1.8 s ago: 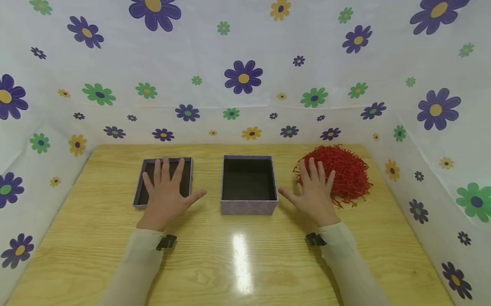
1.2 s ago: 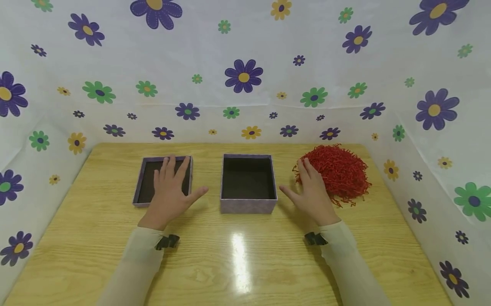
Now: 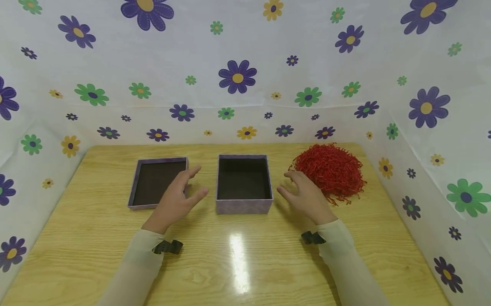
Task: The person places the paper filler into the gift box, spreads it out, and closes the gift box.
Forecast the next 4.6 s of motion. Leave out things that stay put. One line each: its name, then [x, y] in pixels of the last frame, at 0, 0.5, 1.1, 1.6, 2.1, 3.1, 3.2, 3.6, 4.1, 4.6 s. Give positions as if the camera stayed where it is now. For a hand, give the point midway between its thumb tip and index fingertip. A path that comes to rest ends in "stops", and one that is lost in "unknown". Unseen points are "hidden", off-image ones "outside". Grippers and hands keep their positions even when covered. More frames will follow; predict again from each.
clump of red shredded paper filler: [328, 167] [328, 167] [328, 167] [328, 167] [328, 167] [318, 165] [318, 165] [318, 165] [315, 167] [312, 168]
left hand: [207, 177] [212, 179] [221, 178] stops
right hand: [281, 180] [284, 184] [291, 182] [305, 170] [325, 160] [328, 165] [329, 165] [329, 163] [319, 165] [313, 169]

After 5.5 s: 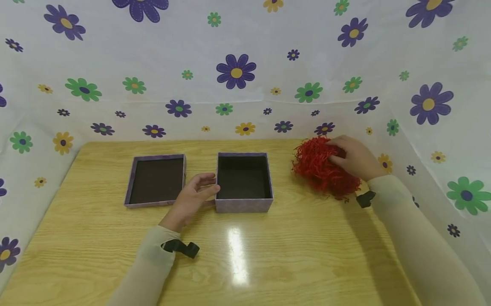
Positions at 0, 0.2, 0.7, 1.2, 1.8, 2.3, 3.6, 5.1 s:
clump of red shredded paper filler: [321, 162] [322, 160] [327, 157] [329, 151] [331, 138] [336, 126] [301, 128] [237, 178]
right hand: [327, 152] [329, 149] [335, 143] [336, 138] [340, 124] [348, 112] [314, 114] [234, 175]

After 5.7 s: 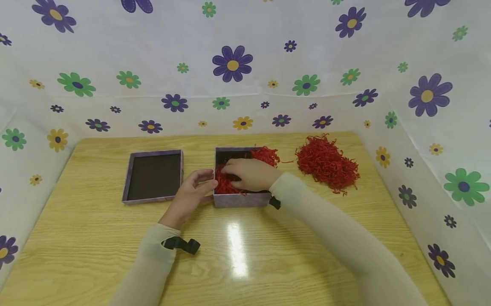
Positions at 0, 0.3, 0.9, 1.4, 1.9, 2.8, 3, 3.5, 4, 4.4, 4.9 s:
clump of red shredded paper filler: [236, 175] [244, 174] [246, 173] [243, 175] [234, 180] [239, 177] [234, 177] [231, 178] [232, 177] [233, 172] [233, 171]
right hand: [228, 179] [247, 154] [267, 159] [254, 162] [230, 175] [239, 169] [236, 178] [229, 184] [231, 176] [232, 190] [232, 187]

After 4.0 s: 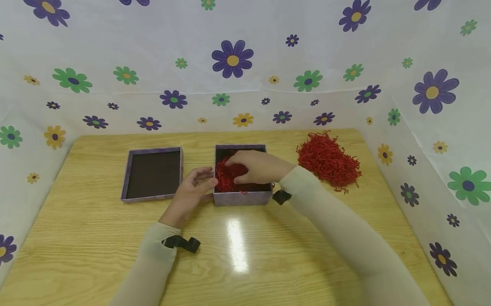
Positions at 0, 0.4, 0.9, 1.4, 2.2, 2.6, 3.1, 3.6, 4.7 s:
right hand: [231, 174] [232, 189] [232, 185] [230, 183] [294, 160] [277, 181] [274, 181] [272, 166] [272, 167]

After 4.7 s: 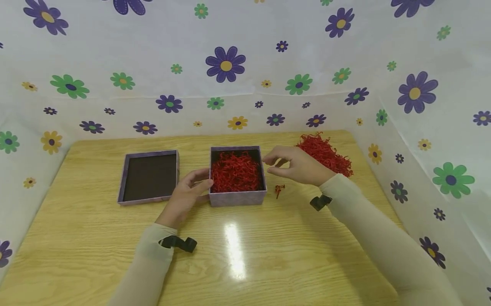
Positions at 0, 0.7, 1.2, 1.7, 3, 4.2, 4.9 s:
clump of red shredded paper filler: [324, 156] [324, 156] [318, 159] [314, 159] [313, 163] [313, 164] [310, 161]
right hand: [266, 167] [320, 149] [317, 152] [312, 156] [307, 165] [313, 163] [312, 158]

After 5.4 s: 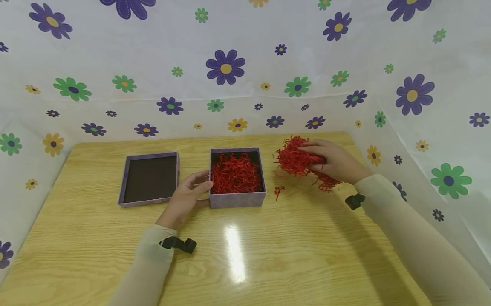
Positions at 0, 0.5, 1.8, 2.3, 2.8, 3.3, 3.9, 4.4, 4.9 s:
clump of red shredded paper filler: [301, 160] [286, 157] [227, 177] [229, 176] [229, 175] [233, 174] [229, 174] stops
right hand: [304, 158] [289, 155] [222, 180] [221, 182] [224, 173] [241, 167] [231, 173] [227, 175] [227, 176]

